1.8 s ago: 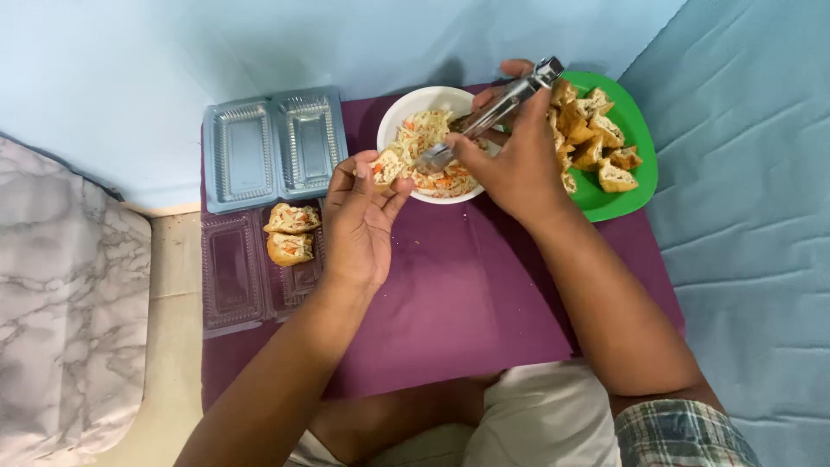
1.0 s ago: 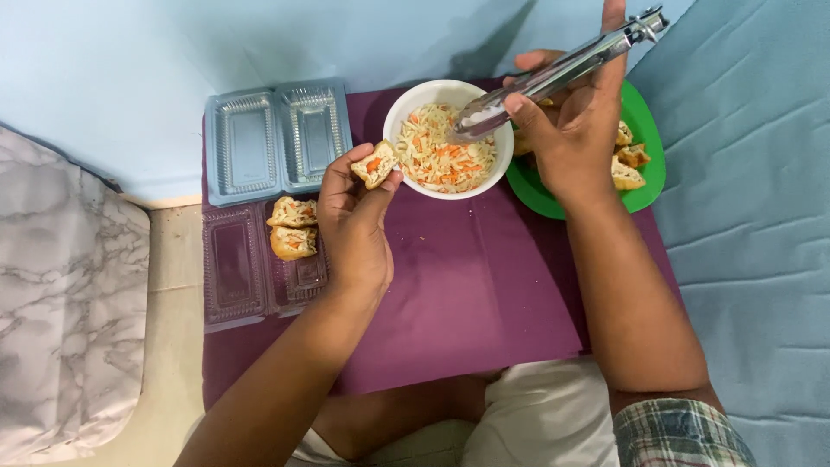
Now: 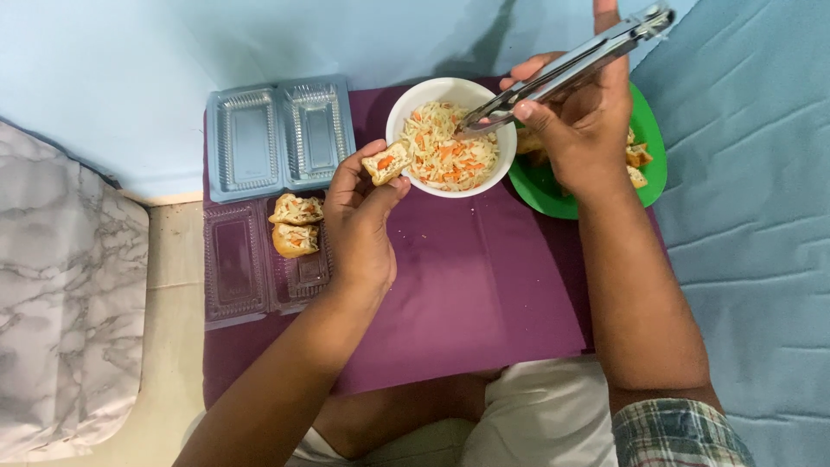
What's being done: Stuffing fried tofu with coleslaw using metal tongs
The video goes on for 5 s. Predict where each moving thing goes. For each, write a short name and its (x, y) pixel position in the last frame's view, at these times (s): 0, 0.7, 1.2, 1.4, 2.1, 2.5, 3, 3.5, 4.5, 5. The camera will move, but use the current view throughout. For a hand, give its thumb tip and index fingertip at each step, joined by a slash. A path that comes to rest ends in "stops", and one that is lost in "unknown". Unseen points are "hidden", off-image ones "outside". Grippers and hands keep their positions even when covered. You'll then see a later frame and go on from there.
metal tongs: (565, 73) (574, 76) (552, 86) (547, 89) (559, 83) (549, 92) (568, 80) (562, 70) stops
stuffed fried tofu piece: (386, 163) (402, 163) (418, 171) (419, 173) (410, 165) (412, 168) (401, 164) stops
left hand: (404, 184)/(380, 144) (413, 179)/(389, 138) (429, 187)/(404, 142) (431, 189)/(406, 143) (421, 182)/(398, 140) (424, 183)/(401, 141) (411, 181)/(389, 140) (401, 178)/(383, 140) (402, 179)/(388, 143) (406, 179)/(390, 144)
right hand: (515, 101)/(606, 6) (550, 91)/(614, 5) (532, 110)/(579, 23) (525, 115)/(570, 27) (526, 108)/(581, 28) (513, 124)/(565, 35) (536, 98)/(601, 20) (525, 87)/(563, 51) (527, 83)/(574, 22) (548, 75)/(591, 17)

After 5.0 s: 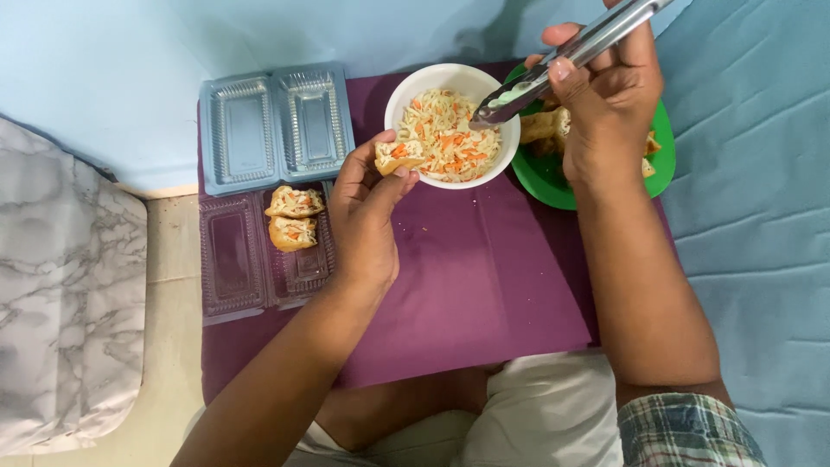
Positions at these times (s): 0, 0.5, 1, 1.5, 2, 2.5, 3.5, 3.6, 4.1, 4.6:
metal tongs: (573, 54) (572, 62) (570, 71) (563, 76) (565, 76) (566, 79) (560, 81) (568, 76) (567, 60) (574, 37)
stuffed fried tofu piece: (399, 156) (412, 160) (423, 164) (425, 161) (422, 159) (422, 159) (424, 160) (423, 158) (418, 156) (448, 203)
left hand: (407, 172)/(390, 135) (424, 174)/(400, 132) (432, 181)/(409, 132) (407, 175)/(409, 131) (407, 172)/(409, 131) (410, 170)/(407, 132) (414, 172)/(409, 132) (414, 171)/(406, 132) (404, 170)/(399, 131) (433, 190)/(446, 169)
right hand: (555, 61)/outside (558, 81)/(601, 7) (536, 105)/(578, 11) (519, 119)/(561, 16) (523, 117)/(566, 15) (529, 114)/(571, 16) (521, 121)/(559, 19) (534, 107)/(573, 14) (541, 77)/(589, 8) (537, 62)/outside

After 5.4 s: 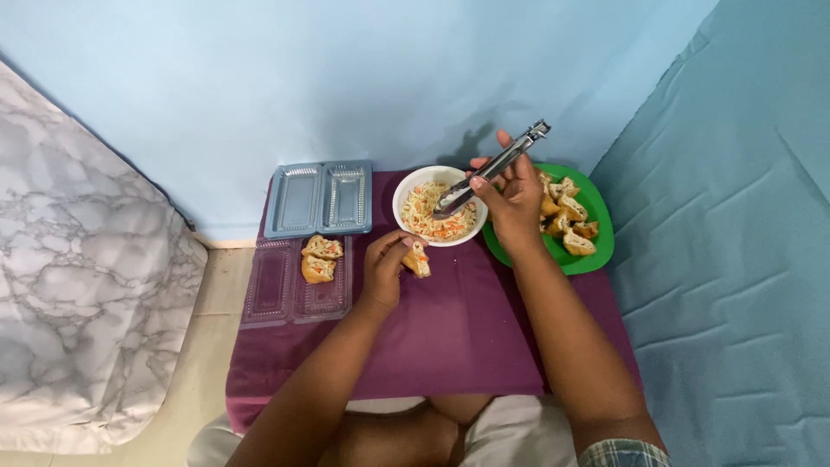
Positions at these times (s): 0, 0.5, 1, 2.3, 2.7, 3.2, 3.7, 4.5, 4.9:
metal tongs: (490, 170) (510, 217) (495, 225) (496, 234) (496, 233) (503, 228) (505, 179) (516, 171) (509, 172)
stuffed fried tofu piece: (416, 259) (415, 258) (416, 260) (411, 256) (410, 259) (417, 261) (420, 262) (396, 245) (393, 241)
left hand: (410, 240)/(426, 243) (408, 241)/(424, 244) (411, 242)/(423, 244) (404, 238)/(416, 235) (402, 239)/(417, 236) (409, 243)/(422, 242) (409, 245)/(423, 243) (380, 239)/(394, 232) (377, 237)/(389, 228)
right hand: (470, 180)/(501, 136) (493, 222)/(530, 188) (504, 237)/(506, 193) (516, 245)/(502, 197) (519, 244)/(504, 196) (526, 246)/(511, 192) (500, 189)/(522, 137) (499, 177)/(530, 141) (488, 182)/(523, 143)

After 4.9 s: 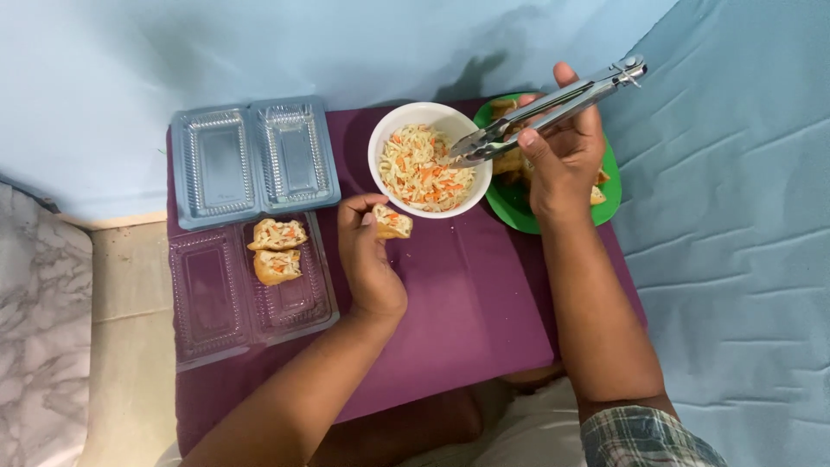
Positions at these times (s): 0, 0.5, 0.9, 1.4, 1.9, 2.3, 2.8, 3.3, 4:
metal tongs: (546, 114) (552, 112) (560, 112) (520, 130) (529, 126) (517, 132) (527, 133) (531, 129) (542, 126)
stuffed fried tofu piece: (392, 222) (391, 220) (388, 218) (388, 220) (388, 219) (385, 216) (384, 214) (388, 213) (417, 198)
left hand: (370, 219)/(382, 203) (368, 218)/(382, 201) (366, 215)/(378, 198) (367, 217)/(376, 200) (365, 215)/(375, 199) (362, 216)/(369, 195) (361, 215)/(368, 192) (366, 215)/(372, 193) (405, 212)/(398, 184)
right hand: (522, 131)/(562, 69) (522, 130)/(559, 75) (530, 130)/(572, 70) (490, 156)/(518, 93) (497, 151)/(527, 92) (486, 157)/(511, 100) (493, 158)/(519, 96) (497, 154)/(523, 97) (549, 134)/(562, 96)

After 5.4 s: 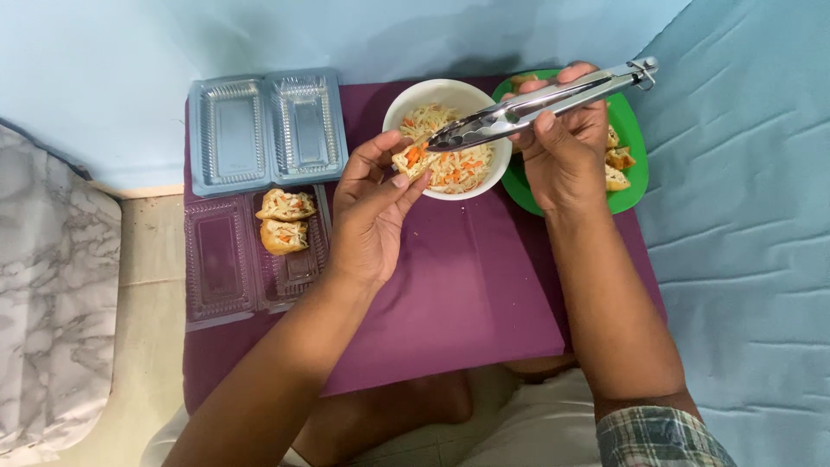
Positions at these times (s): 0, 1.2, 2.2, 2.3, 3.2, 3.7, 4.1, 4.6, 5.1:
metal tongs: (541, 105) (551, 104) (549, 105) (549, 107) (544, 113) (576, 83) (550, 93) (543, 98) (562, 92)
stuffed fried tofu piece: (414, 158) (404, 151) (403, 154) (403, 154) (406, 156) (394, 161) (394, 166) (397, 167) (403, 168)
left hand: (406, 178)/(394, 136) (400, 173)/(381, 137) (407, 176)/(386, 139) (407, 178)/(386, 140) (408, 176)/(390, 141) (377, 163)/(374, 141) (374, 161)/(375, 144) (379, 162)/(379, 145) (387, 164)/(386, 145)
right hand: (542, 117)/(563, 83) (534, 120)/(568, 83) (526, 126)/(562, 85) (523, 127)/(560, 87) (516, 135)/(554, 92) (546, 96)/(605, 33) (508, 113)/(563, 45) (510, 107)/(548, 71) (555, 97)/(586, 61)

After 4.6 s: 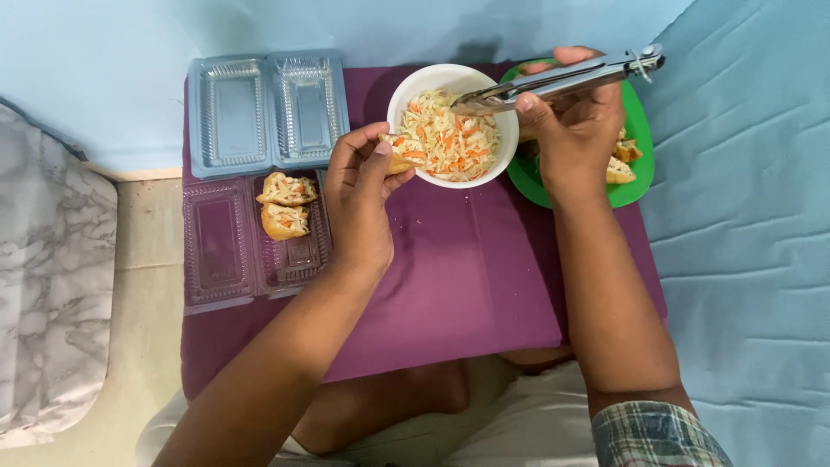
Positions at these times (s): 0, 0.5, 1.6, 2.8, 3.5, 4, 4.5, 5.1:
metal tongs: (555, 84) (574, 80) (569, 88) (583, 78) (560, 81) (548, 83) (573, 74) (551, 85)
stuffed fried tofu piece: (403, 153) (409, 154) (417, 150) (417, 154) (409, 160) (410, 166) (414, 176) (422, 184)
left hand: (384, 146)/(385, 129) (393, 149)/(392, 129) (397, 160)/(398, 130) (404, 161)/(403, 133) (392, 154)/(393, 136) (393, 156)/(395, 140) (394, 160)/(400, 147) (403, 165)/(413, 156)
right hand: (520, 94)/(561, 57) (567, 84)/(599, 48) (563, 103)/(591, 48) (582, 85)/(610, 37) (532, 84)/(579, 48) (522, 90)/(563, 58) (560, 74)/(596, 43) (526, 90)/(568, 56)

